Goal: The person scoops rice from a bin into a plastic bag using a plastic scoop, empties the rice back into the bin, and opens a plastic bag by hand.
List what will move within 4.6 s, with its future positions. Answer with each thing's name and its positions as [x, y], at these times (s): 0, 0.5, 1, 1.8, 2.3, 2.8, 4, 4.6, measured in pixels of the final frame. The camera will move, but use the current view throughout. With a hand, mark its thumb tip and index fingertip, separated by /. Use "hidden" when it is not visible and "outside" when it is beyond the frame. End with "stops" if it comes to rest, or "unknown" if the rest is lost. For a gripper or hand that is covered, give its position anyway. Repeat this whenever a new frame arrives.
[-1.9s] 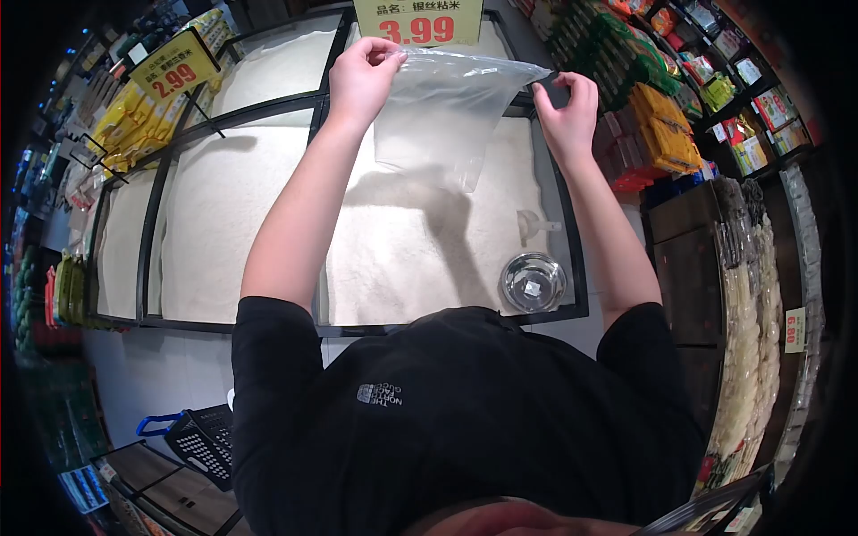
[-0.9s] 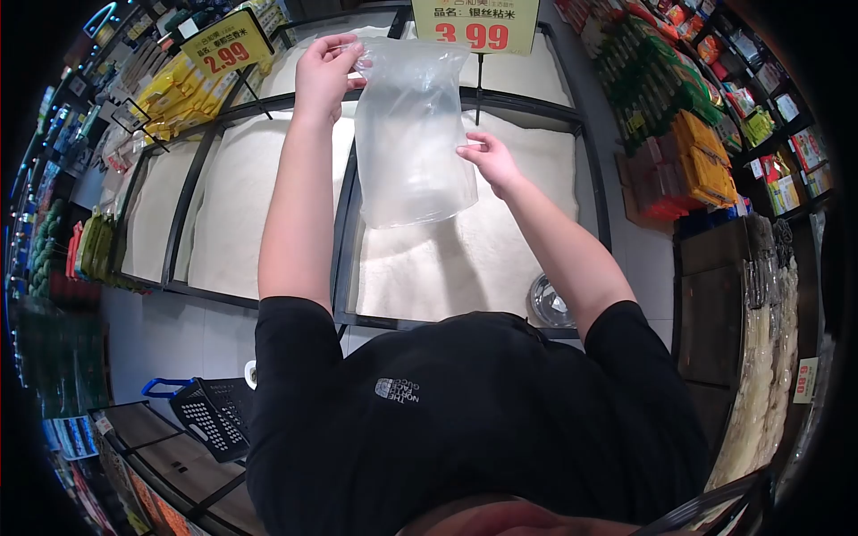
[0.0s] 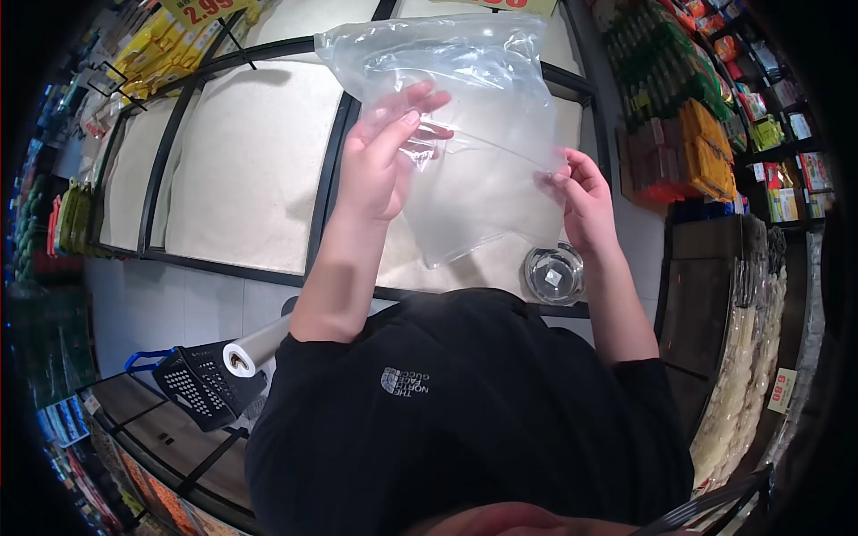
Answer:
clear plastic bag: [463, 127] [481, 146] [464, 153] [478, 163] [480, 172] [488, 169] [470, 250] [477, 242]
left hand: [413, 114]/[428, 93] [425, 139]/[468, 114] [428, 154]/[468, 122] [426, 134]/[456, 118] [442, 134]/[435, 117] [445, 127]/[443, 119] [443, 294]/[423, 263] [452, 283]/[443, 258]
right hand: [556, 175]/[554, 151] [586, 178]/[601, 154] [514, 173]/[518, 149] [565, 122]/[568, 101] [555, 139]/[549, 135] [572, 144]/[568, 131] [520, 265]/[513, 269] [521, 248]/[517, 257]

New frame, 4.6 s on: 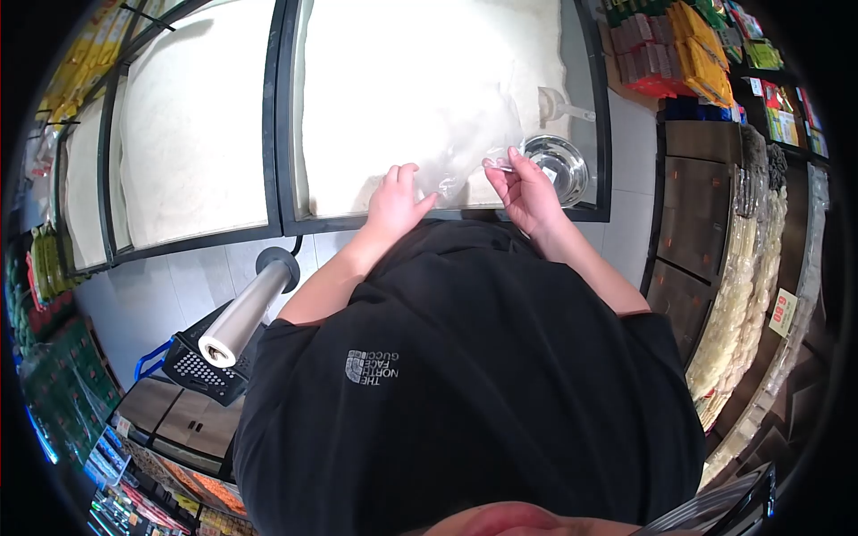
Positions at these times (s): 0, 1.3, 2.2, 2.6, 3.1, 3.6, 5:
clear plastic bag: [456, 147] [441, 183] [505, 226] [565, 248] [462, 222] [442, 195] [437, 176]
left hand: [433, 198]/[418, 170] [361, 168]/[354, 159] [495, 224]/[469, 203] [559, 274]/[560, 206] [382, 234]/[367, 173] [351, 157]/[342, 151] [545, 225]/[542, 206]
right hand: [512, 150]/[509, 160] [528, 183]/[526, 186] [538, 171]/[535, 160] [500, 96]/[472, 83] [534, 152]/[528, 164] [533, 187]/[534, 194] [675, 335]/[677, 328]

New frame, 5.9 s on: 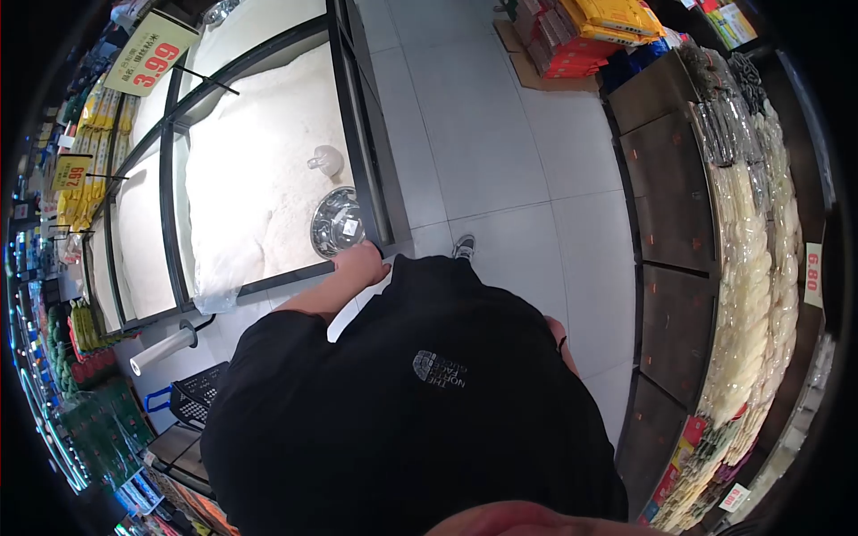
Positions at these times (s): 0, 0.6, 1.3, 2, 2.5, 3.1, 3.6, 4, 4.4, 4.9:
left hand: [387, 264]/[366, 247] [396, 227]/[369, 241] [400, 215]/[362, 224] [394, 170]/[362, 197] [417, 75]/[416, 84] outside outside outside outside outside
right hand: [535, 316]/[534, 321] [608, 249]/[608, 257] [535, 104]/[542, 103] [481, 35]/[481, 33] outside outside outside outside outside outside

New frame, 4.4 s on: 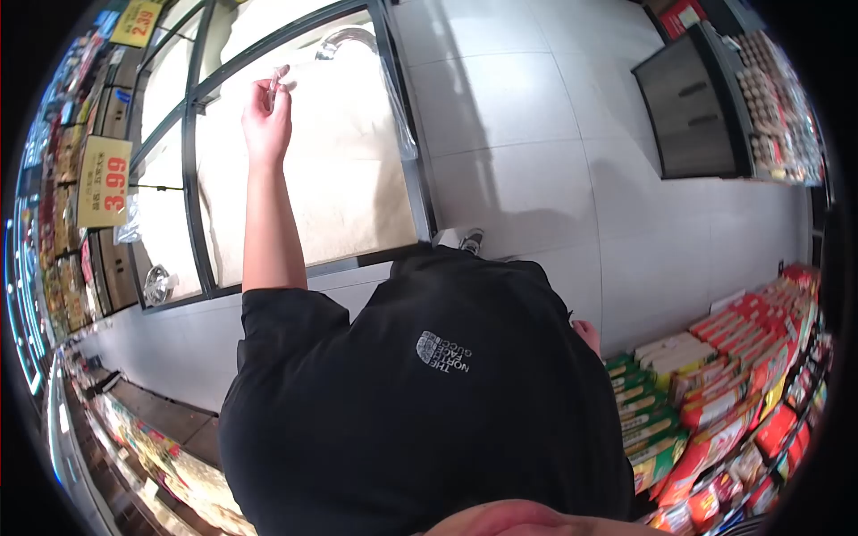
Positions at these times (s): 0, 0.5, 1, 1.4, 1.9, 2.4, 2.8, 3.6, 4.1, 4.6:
clear plastic bag: [351, 94] [397, 49] [373, 148] [342, 125] [314, 115] [296, 108] [300, 103] stops
left hand: [281, 87]/[281, 84] [248, 138]/[249, 135] [297, 215]/[303, 196] [278, 150]/[303, 123] [245, 151]/[278, 110] [235, 147]/[256, 96] [235, 141]/[260, 83] [236, 131]/[259, 83] stops
right hand: [572, 322]/[571, 323] [558, 133]/[557, 112] [388, 79]/[377, 71] [328, 72]/[319, 60] [297, 52]/[286, 47] [284, 43]/[261, 30] [294, 62]/[274, 61] [291, 65]/[277, 67] stops

